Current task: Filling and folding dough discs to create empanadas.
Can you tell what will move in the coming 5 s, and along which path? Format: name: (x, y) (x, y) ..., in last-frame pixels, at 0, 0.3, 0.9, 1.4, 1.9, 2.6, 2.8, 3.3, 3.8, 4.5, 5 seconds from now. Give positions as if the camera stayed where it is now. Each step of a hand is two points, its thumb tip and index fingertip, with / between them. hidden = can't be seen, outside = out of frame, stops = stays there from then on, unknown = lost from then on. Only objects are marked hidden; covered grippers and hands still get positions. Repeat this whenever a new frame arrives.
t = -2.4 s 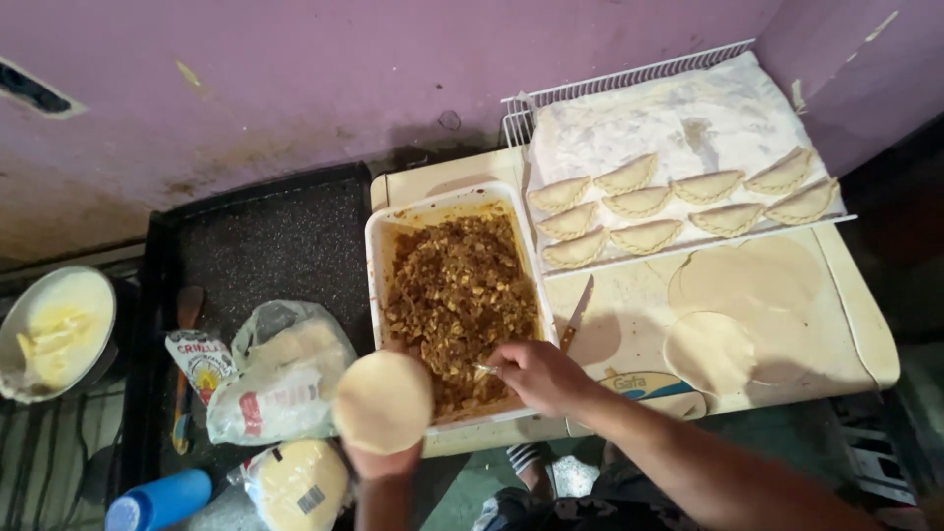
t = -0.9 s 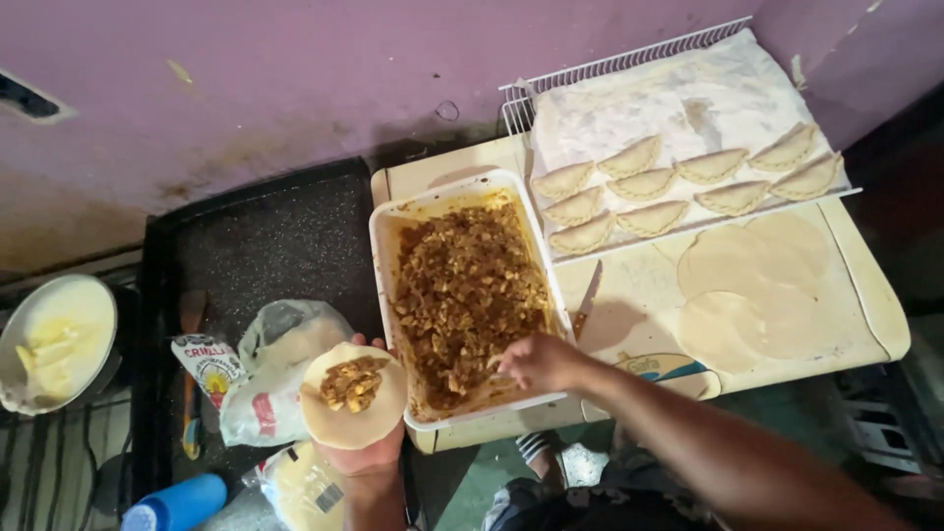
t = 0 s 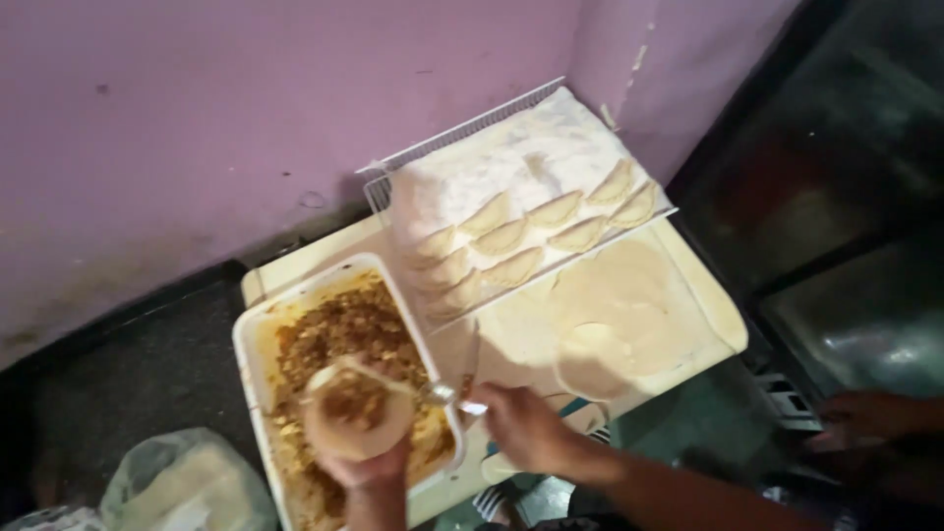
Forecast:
dough disc / empanada: (357, 410) (451, 364) (547, 275) (575, 291) (579, 299) (598, 333) (599, 349) (581, 314) (561, 284) stops
metal spoon: (435, 392) (425, 405) (403, 431) stops
left hand: (329, 404)/(346, 362) (410, 363)/(431, 329) (572, 267)/(572, 264) (597, 293)/(588, 274) (571, 303)/(584, 299) (623, 359)/(602, 348) (619, 372)/(593, 353) (609, 333)/(586, 292) (597, 311)/(566, 273) (607, 304)/(556, 256) (615, 316)/(567, 263)
right hand: (487, 414)/(474, 411) (523, 386)/(525, 377) (595, 312)/(606, 327) (605, 316)/(621, 327) (603, 307)/(627, 323) (599, 328)/(634, 329) (588, 329)/(640, 328) (599, 315)/(562, 275) (617, 323)/(589, 249) (604, 317)/(615, 312) (612, 314)/(625, 299)

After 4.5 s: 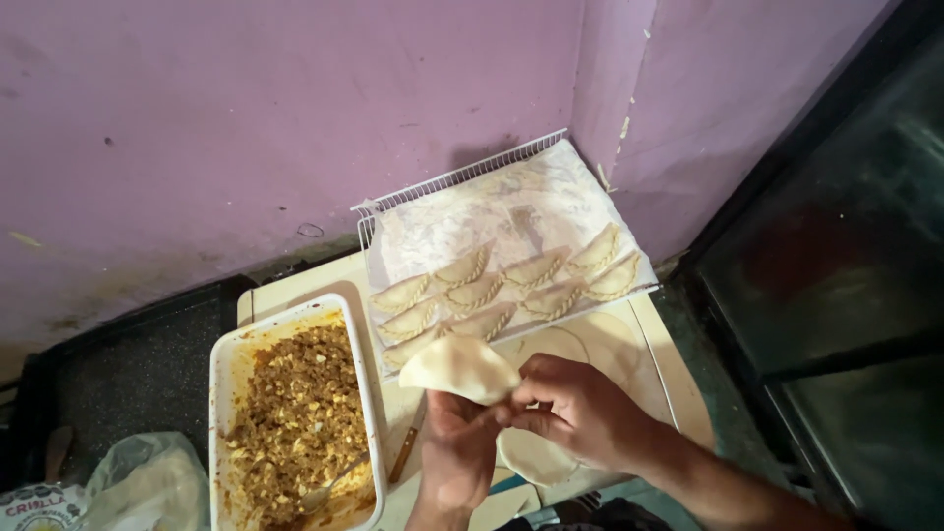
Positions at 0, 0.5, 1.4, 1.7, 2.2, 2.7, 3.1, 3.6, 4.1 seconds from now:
dough disc / empanada: (460, 369) (467, 373) (448, 404) (418, 405) (355, 493) outside outside outside outside
left hand: (509, 409)/(473, 347) (517, 422)/(486, 353) (496, 450)/(466, 384) (457, 452)/(444, 383) outside/(397, 452) outside outside outside outside
right hand: (504, 422)/(517, 418) (515, 420)/(533, 404) (483, 443)/(499, 430) (453, 455)/(459, 441) outside outside outside outside outside

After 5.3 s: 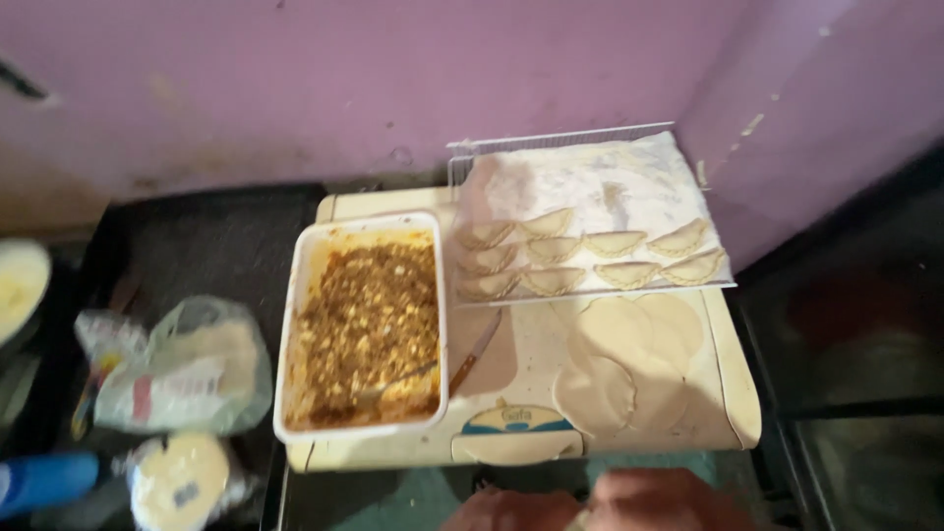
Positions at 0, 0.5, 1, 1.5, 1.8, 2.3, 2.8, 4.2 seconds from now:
dough disc / empanada: hidden (601, 341) (612, 242) (607, 214) stops
dough disc / empanada: (594, 392) (594, 392) (594, 392) (594, 392) (594, 392) (572, 411) (312, 463) (336, 368)
metal spoon: (398, 381) (398, 381) (398, 381) (398, 381) (398, 381) (398, 381) hidden (341, 362)
left hand: (565, 514)/outside (612, 357)/(602, 349) (581, 264)/(549, 242) (570, 423)/(549, 402) (579, 417)/(562, 371) (523, 407)/(555, 413) (307, 415)/(336, 378) (295, 368)/(330, 336)
right hand: (582, 520)/outside (618, 343)/(622, 347) (625, 226)/(627, 223) (643, 313)/(643, 313) (617, 358)/(622, 346) (569, 414)/(572, 414) (383, 377)/(389, 405) (372, 388)/(345, 370)

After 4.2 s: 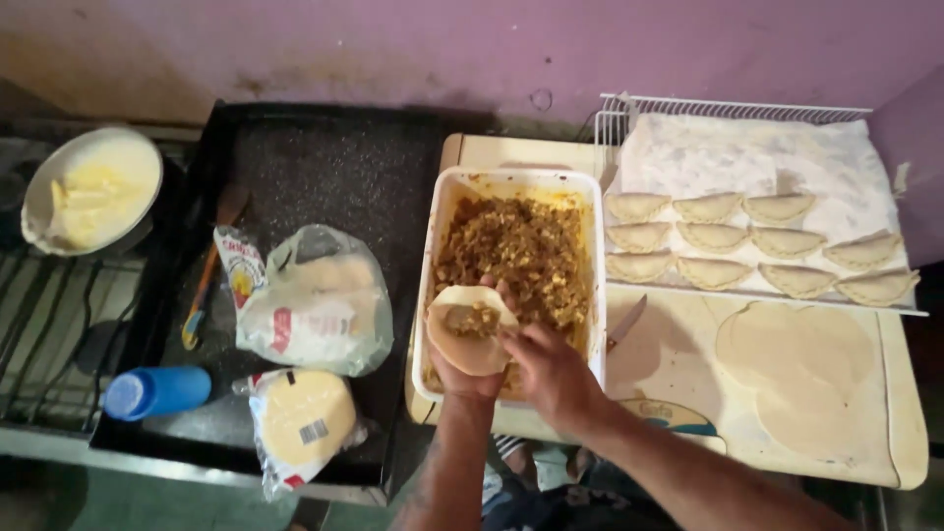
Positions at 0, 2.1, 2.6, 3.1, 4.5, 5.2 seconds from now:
dough disc / empanada: (470, 329) (463, 328) (454, 335) (465, 336) (463, 327) (793, 306)
metal spoon: (494, 327) (496, 332) (540, 310) hidden (573, 339) (572, 369)
left hand: (426, 320)/(467, 293) (425, 305)/(476, 278) (394, 334)/(450, 290) (399, 343)/(466, 292) (410, 320)/(464, 287) (842, 330)/(791, 299)
right hand: (522, 361)/(495, 337) (544, 359)/(519, 338) (569, 344)/(546, 324) (585, 387)/(584, 385) (588, 365)/(584, 359) (798, 367)/(813, 368)

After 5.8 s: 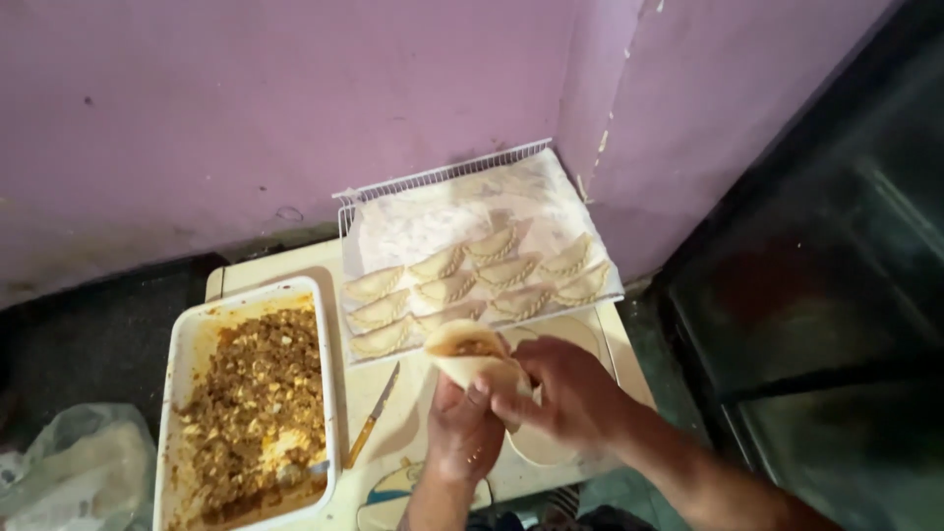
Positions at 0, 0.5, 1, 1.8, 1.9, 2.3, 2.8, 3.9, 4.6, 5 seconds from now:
dough disc / empanada: (475, 357) (453, 373) (460, 388) (461, 431) (453, 403) (441, 362) (433, 359) (433, 362) (432, 365) (440, 371)
left hand: (482, 375)/(490, 346) (453, 381)/(476, 358) (475, 408)/(484, 390) (482, 423)/(482, 395) (464, 401)/(470, 368) (468, 391)/(462, 347) (472, 380)/(460, 350) (485, 412)/(447, 346) (484, 417)/(461, 360) (486, 424)/(465, 369)
right hand: (488, 394)/(523, 402) (466, 384)/(507, 398) (457, 389)/(501, 396) (453, 386)/(467, 385) (453, 380)/(439, 340) (474, 388)/(462, 321) (476, 400)/(479, 309) (479, 408)/(503, 392) (467, 404)/(481, 404) (479, 418)/(487, 409)

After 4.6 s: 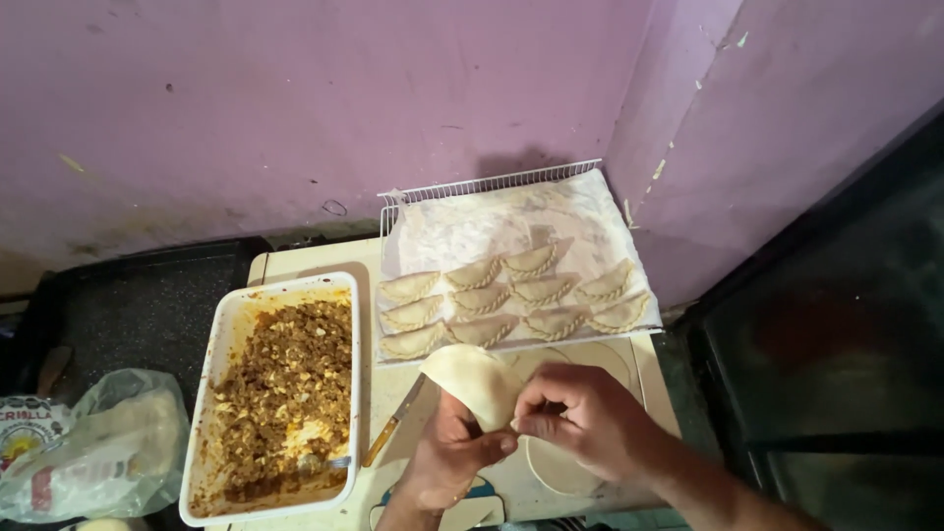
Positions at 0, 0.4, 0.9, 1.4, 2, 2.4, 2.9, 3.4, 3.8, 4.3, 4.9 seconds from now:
dough disc / empanada: (475, 382) (484, 390) (500, 399) (500, 404) (484, 402) (453, 386) (455, 378) (510, 353) (549, 336) (584, 270) (596, 260)
flat dough disc: (541, 364) (541, 364) (541, 364) (541, 364) (541, 364) (541, 364) (541, 364) (541, 364) (541, 364) (541, 364) (533, 386)
left hand: (521, 441)/(501, 380) (523, 449)/(506, 390) (526, 455)/(510, 383) (528, 454)/(518, 392) (515, 446)/(507, 415) (479, 422)/(472, 403) (476, 401)/(460, 392) (520, 385)/(504, 397) (560, 359)/(549, 331) (537, 326)/(511, 302) (481, 423)/(472, 402)
right hand: (509, 428)/(522, 430) (520, 444)/(528, 436) (523, 452)/(531, 446) (517, 447)/(532, 439) (499, 428)/(519, 420) (465, 411)/(483, 408) (458, 386)/(481, 385) (512, 384)/(527, 366) (549, 346)/(556, 337) (595, 257)/(598, 256) (567, 384)/(569, 379)

